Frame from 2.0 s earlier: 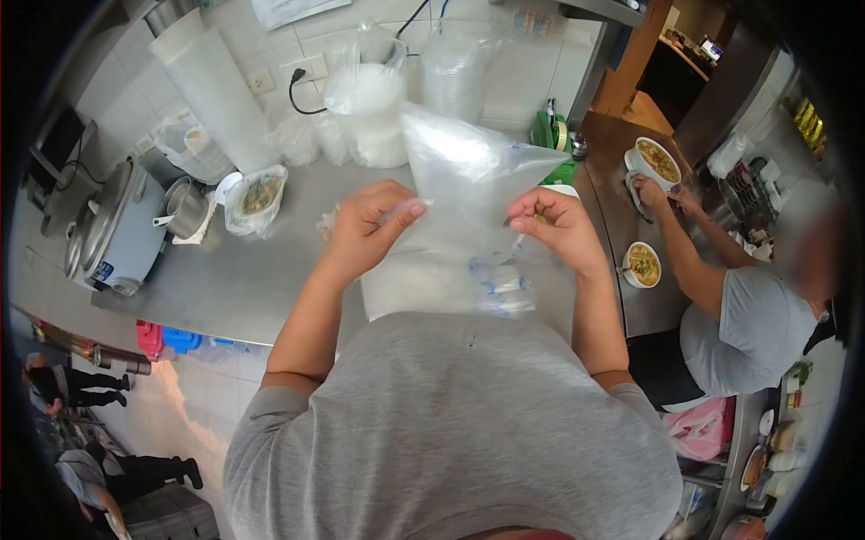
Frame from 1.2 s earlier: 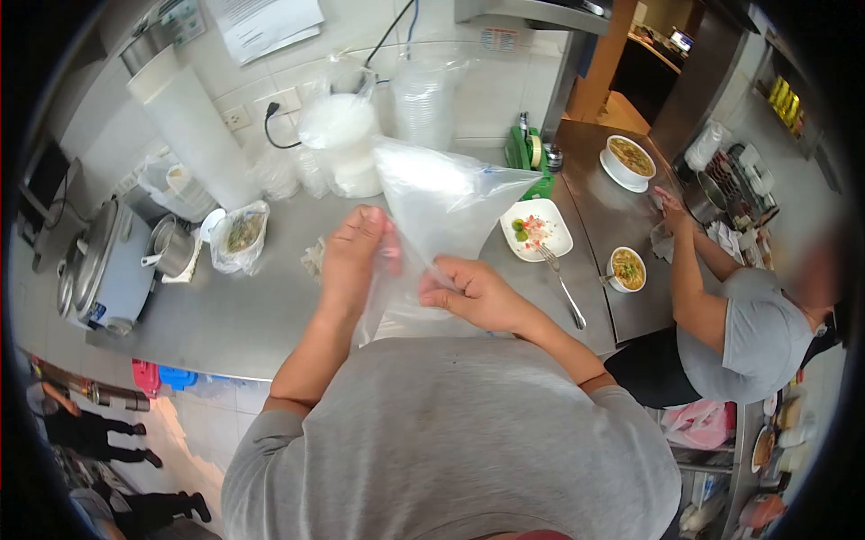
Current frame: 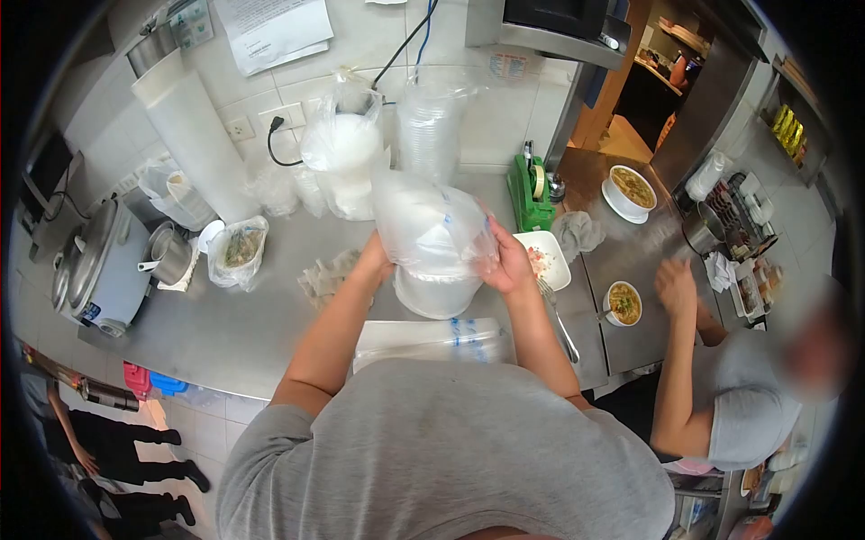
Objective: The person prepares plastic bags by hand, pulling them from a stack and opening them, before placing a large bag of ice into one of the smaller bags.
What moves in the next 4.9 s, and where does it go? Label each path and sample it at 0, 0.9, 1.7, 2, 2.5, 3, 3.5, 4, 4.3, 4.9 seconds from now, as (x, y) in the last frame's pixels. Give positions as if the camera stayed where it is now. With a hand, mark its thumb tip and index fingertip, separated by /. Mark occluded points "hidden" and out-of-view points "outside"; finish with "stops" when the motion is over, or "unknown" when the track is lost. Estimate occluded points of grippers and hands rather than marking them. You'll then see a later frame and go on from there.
clear plastic bag with blue print: (432, 227) (445, 243) (449, 246) (451, 247) (451, 242) (450, 240) (459, 236) stops
left hand: (409, 218)/(416, 214) (405, 253)/(407, 248) (401, 257)/(406, 259) (402, 264)/(403, 260) (414, 240)/(420, 241) (411, 245)/(415, 240) (357, 277)/(347, 268) (398, 332)/(391, 321) (399, 328)/(392, 323) (410, 316)/(402, 313)
right hand: (493, 218)/(472, 203) (479, 258)/(464, 250) (475, 286)/(464, 289) (482, 265)/(473, 265) (458, 221)/(449, 219) (452, 224)/(443, 223) (576, 190)/(578, 190) (586, 220)/(587, 231) (585, 209)/(600, 216) (437, 326)/(438, 307)

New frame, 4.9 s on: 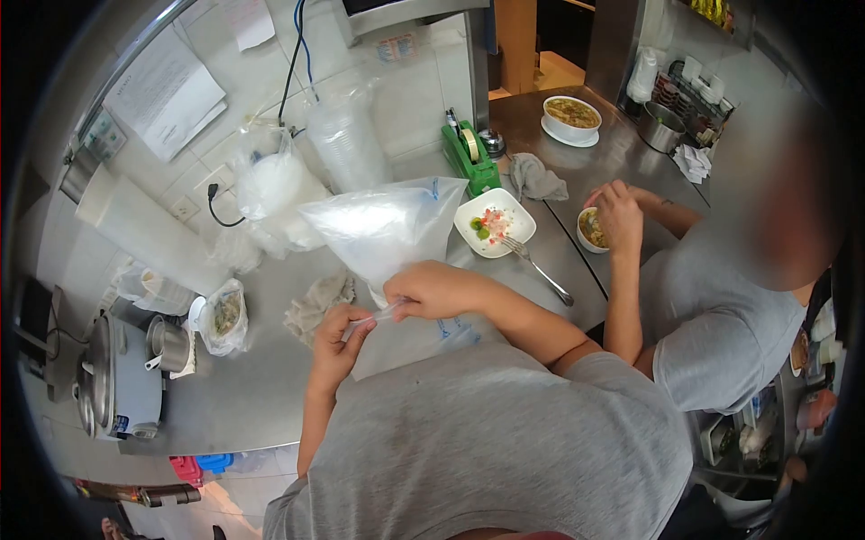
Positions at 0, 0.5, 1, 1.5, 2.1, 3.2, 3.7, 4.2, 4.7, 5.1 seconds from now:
clear plastic bag with blue print: (419, 337) (409, 329) (391, 334) (415, 323) (435, 311) (382, 254) (397, 246) (393, 244) (390, 243) (386, 234)
left hand: (373, 322)/(365, 322) (359, 305)/(357, 304) (335, 298)/(340, 303) (327, 301)/(343, 307) (370, 340)/(379, 355) (326, 218)/(334, 214) (364, 270)/(360, 267) (368, 284)/(367, 284) (364, 284)/(366, 283) (423, 315)/(410, 307)
right hand: (401, 322)/(397, 304) (427, 279)/(431, 273) (438, 277)/(439, 268) (428, 261)/(436, 257) (438, 254)/(441, 256) (449, 178)/(411, 185) (444, 248)/(430, 251) (446, 250)/(440, 257) (442, 242)/(436, 245) (458, 290)/(456, 289)

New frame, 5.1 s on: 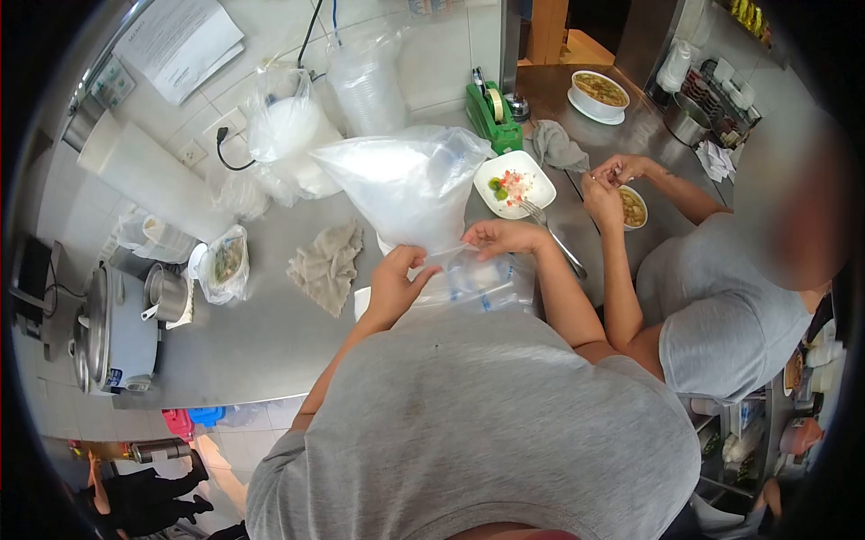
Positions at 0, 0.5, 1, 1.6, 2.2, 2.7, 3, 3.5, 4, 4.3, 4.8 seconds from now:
clear plastic bag with blue print: (457, 278) (452, 285) (486, 302) (474, 272) (389, 196) (405, 189) (403, 195) (402, 191) (405, 183) (410, 179) (413, 182)
left hand: (435, 269)/(423, 260) (402, 247)/(404, 256) (420, 302)/(423, 301) (379, 247)/(388, 265) (331, 153)/(344, 144) (377, 203)/(381, 199) (380, 230)/(385, 230) (380, 225)/(379, 216) (383, 209)/(388, 218) (386, 204)/(390, 209) (352, 234)/(342, 231)
right hand: (473, 248)/(470, 248) (457, 250)/(458, 242) (494, 230)/(474, 236) (524, 262)/(507, 277) (465, 121)/(431, 112) (456, 203)/(441, 202) (465, 228)/(456, 228) (458, 198)/(453, 196) (430, 156)/(430, 154) (424, 161)/(421, 162) (448, 181)/(441, 181)

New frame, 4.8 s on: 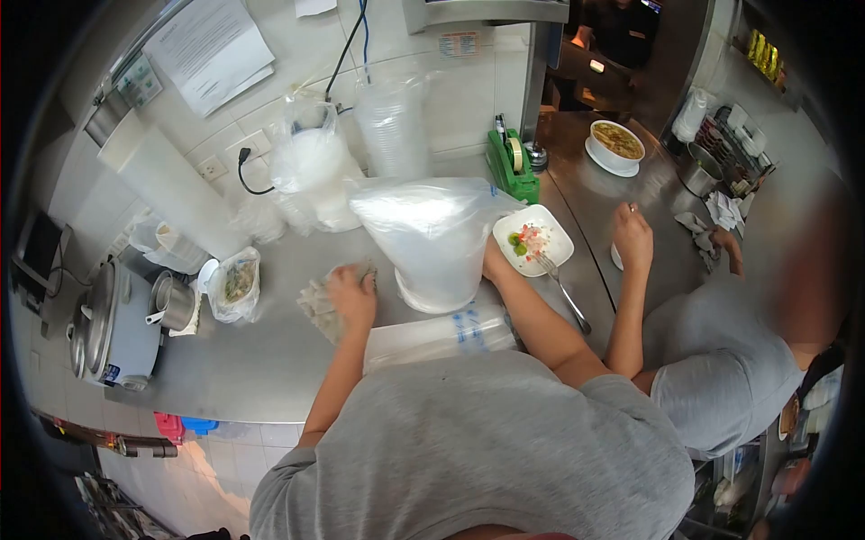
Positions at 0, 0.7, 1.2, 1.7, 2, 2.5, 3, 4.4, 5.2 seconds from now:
clear plastic bag with blue print: hidden (451, 338) (442, 337) (435, 336) (424, 333) (425, 329) (436, 340) (463, 333) (458, 323)
left hand: (367, 275)/(357, 271) (420, 341)/(408, 331) (411, 325)/(402, 317) (398, 327)/(396, 316) (363, 313)/(360, 309) (359, 301)/(360, 303) (365, 315)/(363, 325) (360, 315)/(364, 326) (379, 306)/(370, 300)
right hand: (464, 230)/(457, 228) (472, 327)/(479, 314) (473, 310)/(474, 307) (461, 313)/(467, 303) (469, 295)/(480, 289) (473, 286)/(483, 290) (474, 290)/(478, 288) (489, 277)/(490, 283) (504, 265)/(504, 267)

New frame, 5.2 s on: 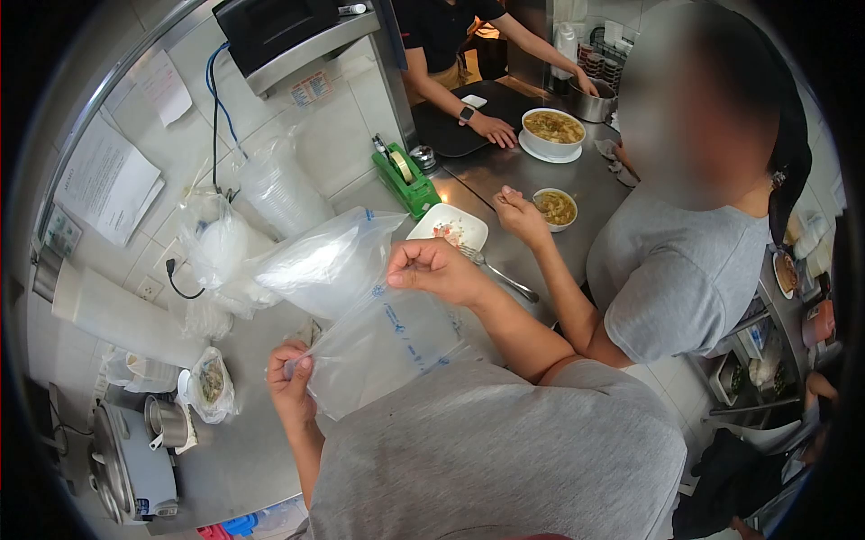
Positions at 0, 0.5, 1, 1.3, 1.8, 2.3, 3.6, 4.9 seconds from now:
clear plastic bag with blue print: (378, 348) (379, 348) (332, 355) (325, 300) (324, 272) (346, 266) (357, 271) (328, 278)
left hand: (308, 360)/(301, 357) (305, 373)/(312, 372) (232, 331)/(242, 321) (276, 283)/(278, 274) (316, 291)/(318, 285) (332, 317)/(338, 317) (331, 280)/(335, 274) (339, 355)/(309, 343)
right hand: (392, 281)/(395, 282) (389, 263)/(391, 284) (400, 311)/(366, 317) (369, 203)/(329, 222) (373, 220)/(360, 238) (399, 274)/(386, 277) (352, 251)/(351, 253) (358, 359)/(358, 349)

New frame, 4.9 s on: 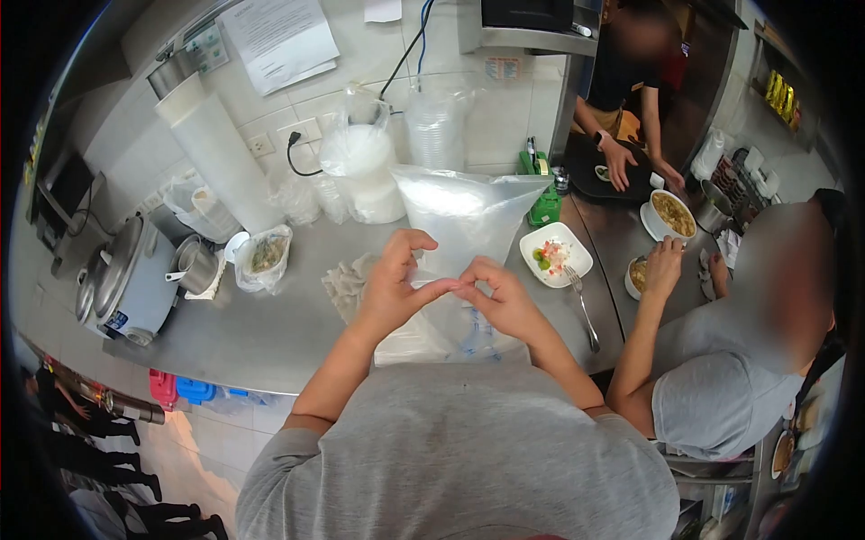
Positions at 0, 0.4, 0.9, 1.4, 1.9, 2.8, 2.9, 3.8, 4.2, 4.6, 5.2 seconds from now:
clear plastic bag with blue print: (453, 324) (453, 313) (450, 326) (403, 321) (396, 321) (476, 308) (436, 299) (467, 216) (466, 237) stops
beige cleaning rag: (347, 285) (347, 285) (347, 285) (359, 292) (387, 282) stops
left hand: (454, 278)/(438, 253) (442, 282)/(438, 273) (379, 285)/(368, 286) (355, 300)/(351, 297) (361, 313)/(365, 307) (445, 334)/(439, 334) (360, 253)/(394, 272) (431, 233)/(436, 231) (432, 265)/(433, 270) (421, 266)/(421, 270) (438, 241)/(442, 239)
right hand: (459, 294)/(462, 287) (473, 278)/(480, 283) (445, 295)/(455, 297) (374, 278)/(376, 278) (393, 246)/(372, 263) (539, 257)/(527, 289) (523, 270)/(515, 303) (502, 231)/(487, 229) (500, 272)/(490, 265) (512, 258)/(498, 259) (477, 210)/(472, 213)

